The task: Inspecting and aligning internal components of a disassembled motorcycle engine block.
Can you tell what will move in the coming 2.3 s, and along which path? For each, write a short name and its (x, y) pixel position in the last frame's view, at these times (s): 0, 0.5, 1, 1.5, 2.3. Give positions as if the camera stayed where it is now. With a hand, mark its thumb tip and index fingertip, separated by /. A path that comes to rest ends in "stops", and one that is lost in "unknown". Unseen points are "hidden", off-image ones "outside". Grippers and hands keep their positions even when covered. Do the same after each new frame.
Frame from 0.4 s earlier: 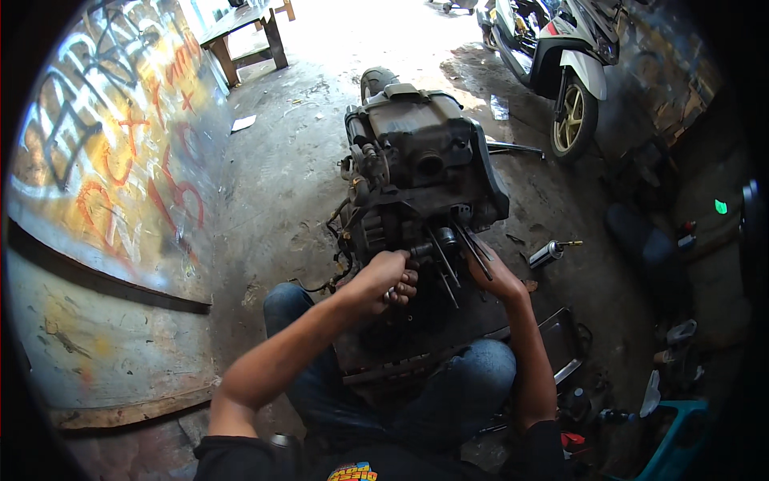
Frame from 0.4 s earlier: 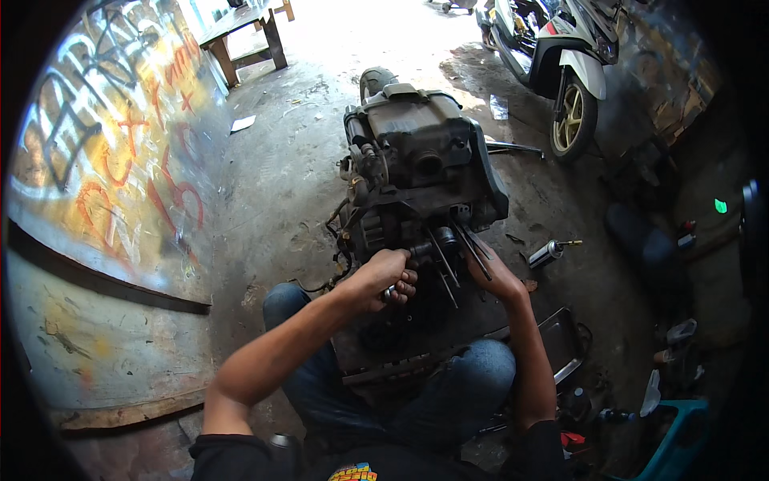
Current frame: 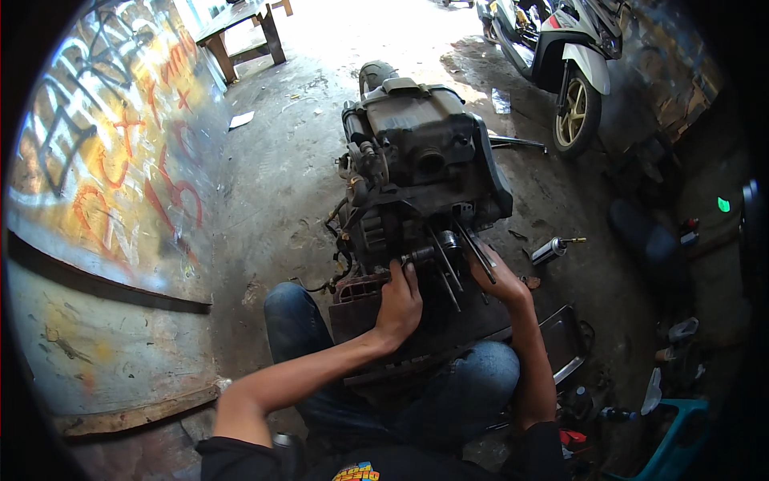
left hand: (407, 264)/(402, 267) (393, 260)/(404, 278) (404, 252)/(407, 267) (402, 253)/(414, 272) (390, 269)/(392, 270)

